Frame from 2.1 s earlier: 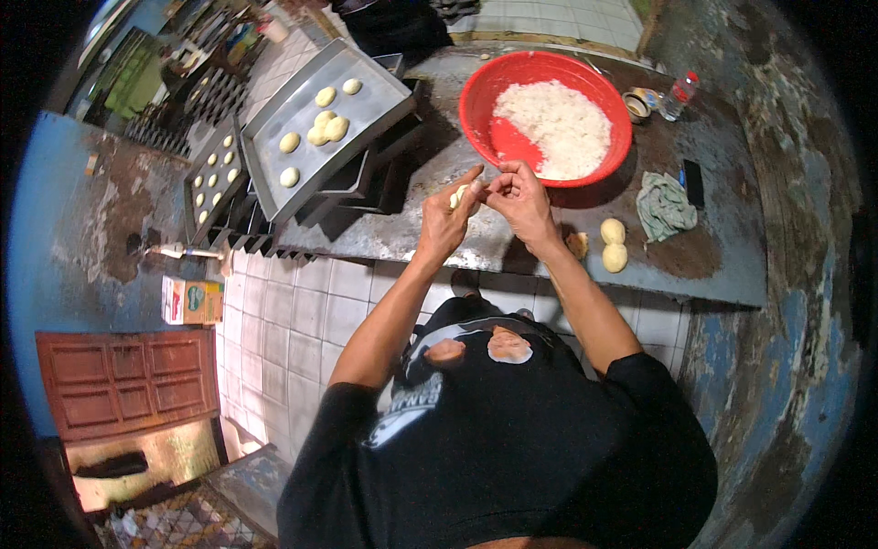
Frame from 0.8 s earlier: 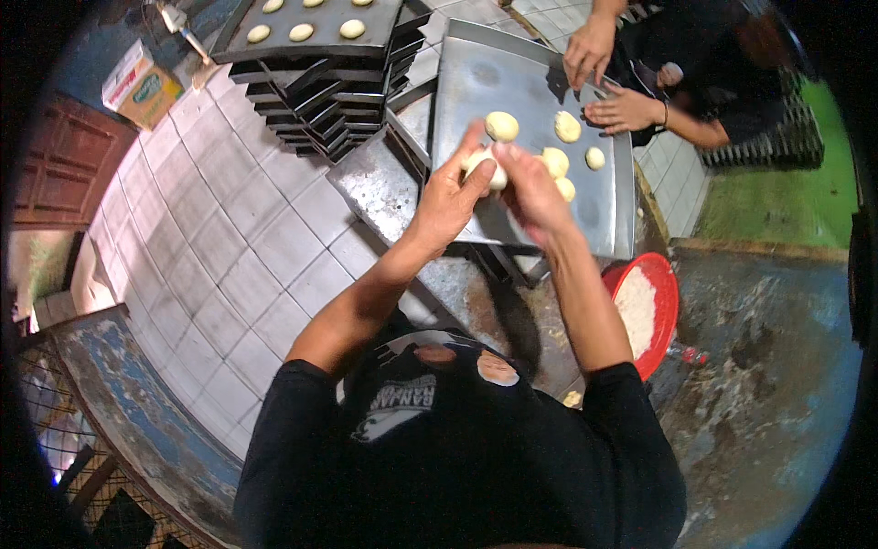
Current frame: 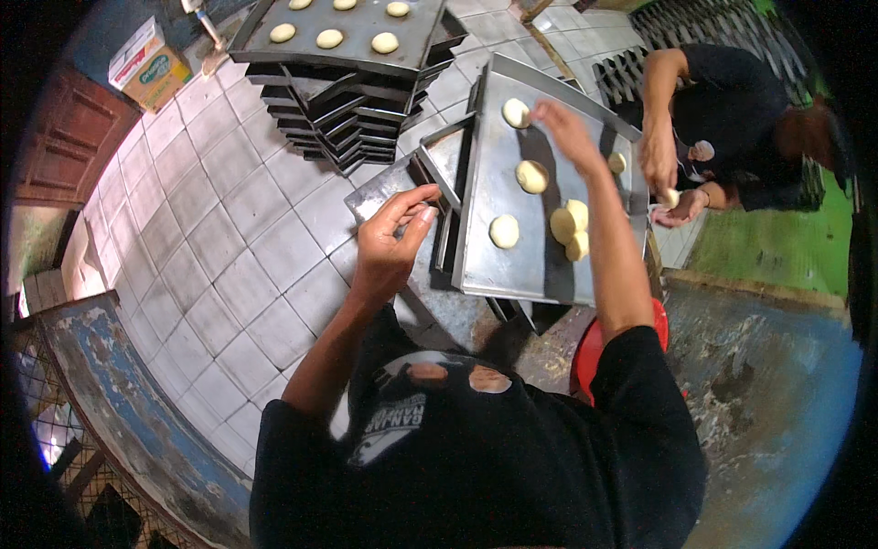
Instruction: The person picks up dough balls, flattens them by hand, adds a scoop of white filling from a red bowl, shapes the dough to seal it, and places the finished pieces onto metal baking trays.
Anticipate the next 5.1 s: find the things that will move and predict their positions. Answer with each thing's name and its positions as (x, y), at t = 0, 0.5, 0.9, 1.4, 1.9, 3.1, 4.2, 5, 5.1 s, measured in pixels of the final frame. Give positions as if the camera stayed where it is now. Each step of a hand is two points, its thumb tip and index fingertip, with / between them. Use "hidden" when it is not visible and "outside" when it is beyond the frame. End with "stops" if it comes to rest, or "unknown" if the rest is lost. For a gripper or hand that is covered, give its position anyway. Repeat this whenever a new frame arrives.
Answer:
pale dough ball: (532, 176) (545, 363) (555, 427) (575, 386) (608, 361) (589, 437) (507, 168) stops
pale dough ball: (578, 246) (578, 246) (578, 246) (578, 246) (578, 246) (578, 246) (578, 246) (586, 269) (598, 294)
left hand: (423, 212)/(429, 190) (562, 346)/(559, 359) (560, 402)/(552, 386) (574, 401)/(591, 372) (607, 373)/(617, 359) (594, 449)/(602, 423) (401, 266)/(396, 231) (544, 305)/(549, 290) (549, 315)/(554, 299)
right hand: (530, 115)/(527, 110) (552, 376)/(562, 365) (574, 430)/(581, 421) (613, 385)/(615, 380) (626, 383)/(625, 381) (590, 443)/(597, 430) (500, 166)/(516, 144) (586, 271)/(585, 266) (599, 294)/(600, 287)

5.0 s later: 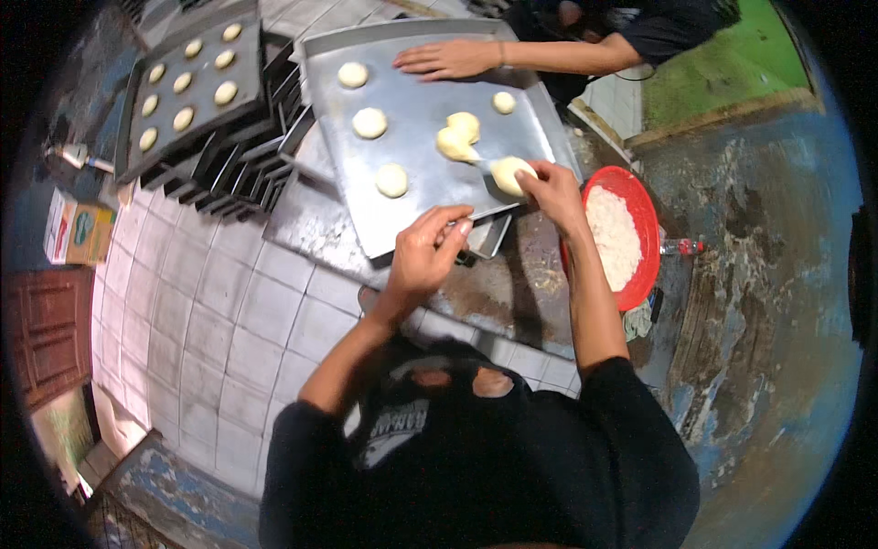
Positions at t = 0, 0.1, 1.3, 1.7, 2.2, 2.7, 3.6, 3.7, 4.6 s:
pale dough ball: (512, 174) (535, 192) (592, 317) (600, 256) (616, 267) (628, 297) (640, 332) (637, 333) (626, 308)
left hand: (466, 228)/(467, 211) (480, 237)/(480, 218) (584, 332)/(587, 305) (593, 272)/(591, 251) (609, 277)/(607, 260) (619, 302)/(618, 284) (634, 332)/(633, 316) (638, 332)/(635, 319) (616, 292)/(626, 284)
right hand: (516, 176)/(517, 174) (540, 192)/(541, 186) (625, 278)/(623, 273) (605, 255)/(607, 250) (616, 256)/(614, 255) (629, 295)/(627, 288) (641, 332)/(650, 319) (644, 331)/(656, 318) (608, 318)/(611, 315)

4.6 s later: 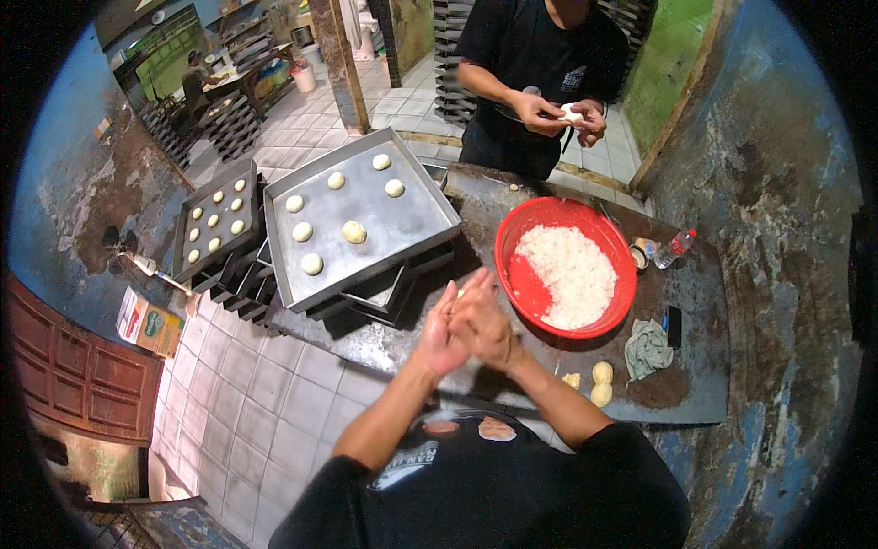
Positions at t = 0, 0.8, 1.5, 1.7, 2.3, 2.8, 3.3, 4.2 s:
pale dough ball: (461, 294) (465, 307) (468, 316) (437, 294) (399, 212) (394, 224) (402, 218) (402, 218)
pale dough ball: (354, 232) (354, 232) (354, 232) (354, 232) (354, 232) (354, 232) (388, 282) (492, 350)
left hand: (462, 287)/(491, 279) (534, 311)/(562, 305) (447, 308)/(462, 299) (441, 300)/(438, 285) (352, 268)/(342, 250) (326, 275)/(319, 260) (368, 276)/(376, 268) (504, 354)/(502, 340)
right hand: (458, 314)/(463, 311) (535, 341)/(541, 339) (483, 289)/(466, 295) (456, 271)/(435, 277) (403, 221)/(399, 203) (390, 225)/(386, 215) (384, 279)/(379, 264) (521, 316)/(521, 311)

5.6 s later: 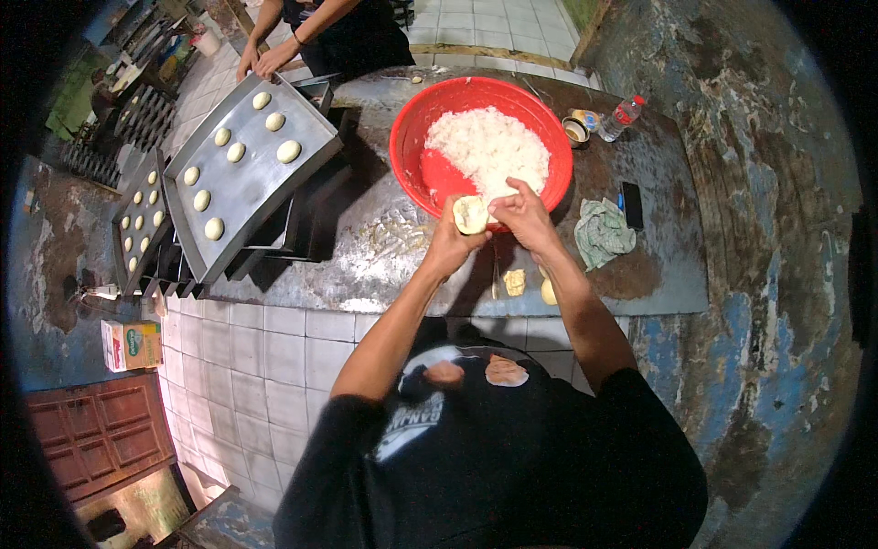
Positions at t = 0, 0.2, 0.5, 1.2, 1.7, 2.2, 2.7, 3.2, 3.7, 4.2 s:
pale dough ball: (191, 176) (191, 176) (191, 176) (191, 176) (191, 176) (191, 176) (191, 176) (157, 237) (103, 256) (112, 254)
pale dough ball: (202, 200) (202, 200) (202, 200) (202, 200) (202, 200) (202, 200) (202, 200) (172, 266) (114, 256) (123, 254)
pale dough ball: (288, 151) (288, 151) (288, 151) (288, 151) (288, 151) (288, 151) (288, 151) (253, 214) (132, 177) (148, 183)
pale dough ball: (471, 214) (457, 253) (444, 267) (283, 271) (235, 202) (237, 208) (239, 215) (210, 259) (124, 219) (136, 217)
shiny metal baking tray: (244, 167) (244, 167) (244, 167) (244, 167) (244, 167) (244, 167) (240, 188) (202, 224) (113, 219) (125, 219)
left hand: (493, 232)/(476, 204) (477, 245)/(463, 233) (459, 251)/(449, 225) (268, 243)/(288, 221) (184, 317)/(180, 306) (191, 279)/(189, 275) (219, 297)/(213, 283) (198, 348)/(186, 333) (130, 279)/(123, 280) (134, 269)/(134, 276)
right hand: (496, 204)/(504, 182) (466, 252)/(466, 232) (462, 253)/(465, 220) (282, 242)/(281, 255) (253, 210)/(238, 196) (239, 206)/(232, 184) (319, 201)/(324, 187) (293, 195)/(293, 191) (164, 260)/(164, 250) (246, 222)/(250, 231)

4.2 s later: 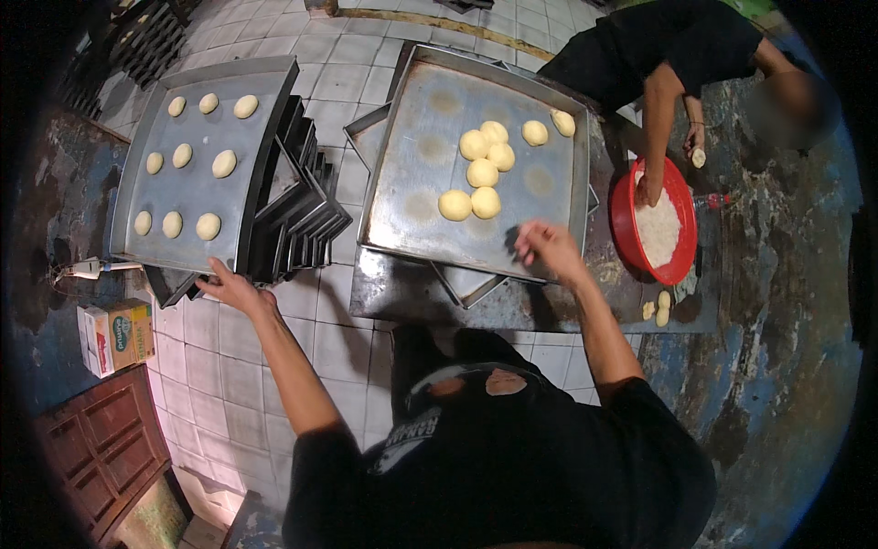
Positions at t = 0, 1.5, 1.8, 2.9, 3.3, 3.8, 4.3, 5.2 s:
pale dough ball: (486, 203) (611, 334) (631, 276) (645, 250) (661, 280) (666, 322) (655, 350) (562, 238)
left hand: (214, 259)/(200, 268) (609, 342)/(611, 329) (640, 295)/(636, 260) (650, 258)/(644, 239) (660, 286)/(662, 268) (673, 321)/(663, 314) (658, 347)/(651, 327) (549, 281)/(528, 256)
right hand: (516, 236)/(512, 246) (630, 331)/(631, 323) (645, 239)/(641, 234) (661, 246)/(658, 239) (671, 286)/(676, 269) (679, 323)/(689, 310) (670, 340)/(673, 320) (545, 247)/(542, 235)

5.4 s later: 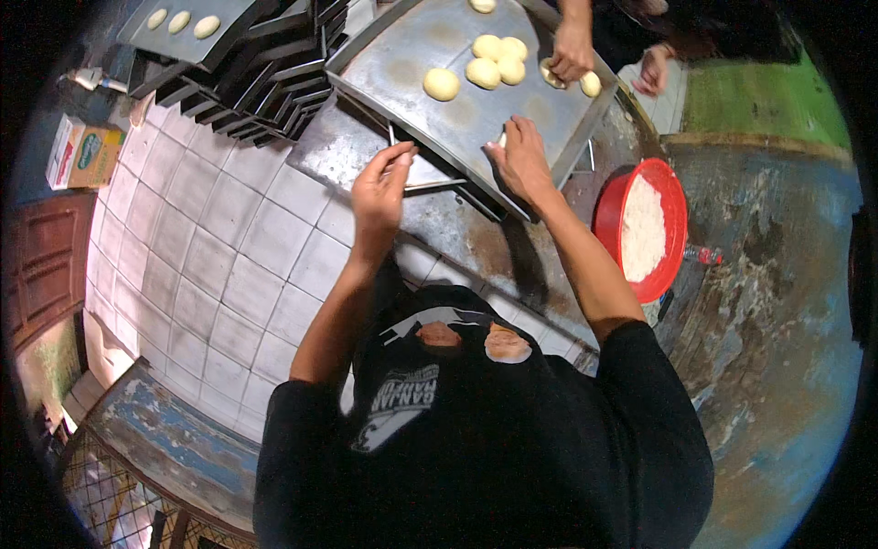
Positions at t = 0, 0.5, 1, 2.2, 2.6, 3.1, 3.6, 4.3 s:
pale dough ball: (440, 84) (440, 84) (434, 89) (571, 303) (594, 233) (599, 212) (631, 244) (624, 311)
left hand: (410, 156)/(415, 146) (376, 132)/(389, 129) (398, 155)/(404, 144) (571, 317)/(577, 295) (598, 254)/(597, 219) (603, 227)/(601, 207) (626, 250)/(626, 229) (634, 315)/(626, 305)
right hand: (495, 143)/(511, 126) (498, 126)/(512, 103) (446, 94)/(452, 84) (609, 266)/(608, 258) (610, 213)/(607, 206) (599, 214)/(596, 211) (636, 254)/(638, 241) (639, 320)/(656, 312)

